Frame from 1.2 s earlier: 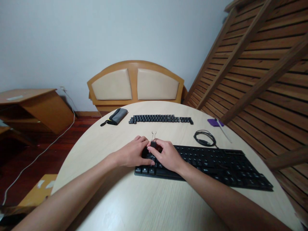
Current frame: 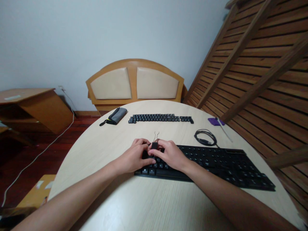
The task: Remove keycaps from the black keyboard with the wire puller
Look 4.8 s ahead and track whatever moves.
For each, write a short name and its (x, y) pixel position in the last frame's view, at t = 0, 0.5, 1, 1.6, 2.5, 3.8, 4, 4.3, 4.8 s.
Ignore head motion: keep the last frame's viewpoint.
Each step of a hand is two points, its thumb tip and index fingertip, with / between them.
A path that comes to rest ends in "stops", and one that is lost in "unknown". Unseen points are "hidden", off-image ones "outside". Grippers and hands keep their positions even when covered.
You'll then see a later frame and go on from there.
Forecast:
black binder clip with wire handles (keycap puller): (155, 144) (156, 142) (156, 142) (158, 142) (153, 151) (163, 138) (163, 136) stops
left hand: (155, 162)/(152, 155) (155, 162)/(150, 158) (155, 161)/(149, 157) (153, 162)/(150, 159) (151, 163)/(153, 155) (155, 151)/(155, 148) (155, 150)/(154, 146) (154, 148)/(153, 145) (153, 148)/(157, 144)
right hand: (149, 151)/(150, 151) (150, 147)/(150, 149) (150, 147)/(151, 149) (150, 148)/(151, 147) (149, 156)/(149, 156) (154, 141)/(154, 145) (154, 140)/(155, 146) (156, 137)/(157, 141) (156, 139)/(155, 138)

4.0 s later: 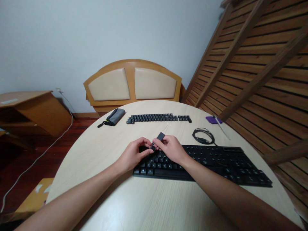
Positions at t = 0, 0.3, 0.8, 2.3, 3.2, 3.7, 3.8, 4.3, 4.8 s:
black binder clip with wire handles (keycap puller): (161, 136) (163, 135) (161, 135) (159, 136) (159, 137) (159, 136) (160, 136) (164, 143) (164, 145)
black keycap: (154, 148) (153, 146) (153, 146) (133, 123) stops
left hand: (154, 150)/(153, 146) (152, 148)/(151, 145) (151, 148)/(155, 144) (138, 123)/(139, 122) (136, 123)/(137, 121) (138, 124)/(140, 121) (143, 126)/(144, 123) (153, 150)/(158, 144) (151, 157)/(158, 146)
right hand: (152, 140)/(154, 146) (154, 137)/(155, 141) (154, 139)/(153, 138) (153, 141)/(154, 140) (153, 141)/(154, 141) (153, 139)/(154, 141) (153, 138)/(154, 141) (157, 145)/(157, 148) (158, 147)/(157, 150)

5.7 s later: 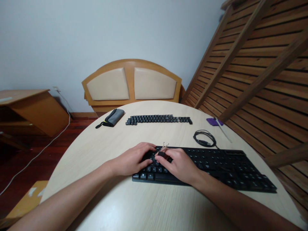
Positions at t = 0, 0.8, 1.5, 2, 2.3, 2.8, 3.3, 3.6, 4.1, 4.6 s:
black binder clip with wire handles (keycap puller): (162, 154) (165, 146) (168, 142) (167, 144) (167, 143) (167, 144) (167, 144) (167, 144) (167, 144) (169, 148)
black keycap: hidden hidden (160, 155) (160, 157) (155, 146) (136, 124) (135, 124) (135, 124) (137, 124) (139, 123)
left hand: (151, 161)/(159, 151) (157, 167)/(154, 162) (159, 157)/(159, 153) (159, 159)/(162, 158) (153, 148)/(154, 145) (141, 123)/(142, 121) (138, 125)/(139, 122) (138, 125)/(139, 123) (141, 125)/(143, 122) (158, 160)/(161, 152)
right hand: (157, 156)/(158, 160) (158, 150)/(157, 155) (162, 145)/(159, 150) (159, 147)/(159, 153) (160, 146)/(160, 153) (160, 146)/(159, 152) (160, 146)/(160, 153) (160, 147)/(160, 153) (160, 147)/(159, 153) (163, 151)/(161, 156)

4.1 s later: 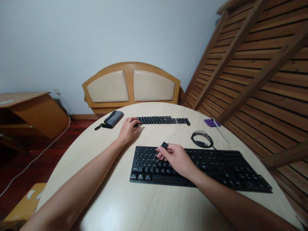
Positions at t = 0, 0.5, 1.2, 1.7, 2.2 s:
black binder clip with wire handles (keycap puller): (165, 145) (166, 149) (162, 155) (164, 151) (172, 142)
left hand: (140, 127)/(141, 123) (155, 161)/(159, 153) (151, 168)/(158, 156) (152, 169)/(158, 156) (161, 161)/(160, 154)
right hand: (158, 148)/(156, 154) (161, 152)/(159, 157) (157, 158)/(159, 167) (159, 155)/(159, 162) (163, 144)/(161, 149)

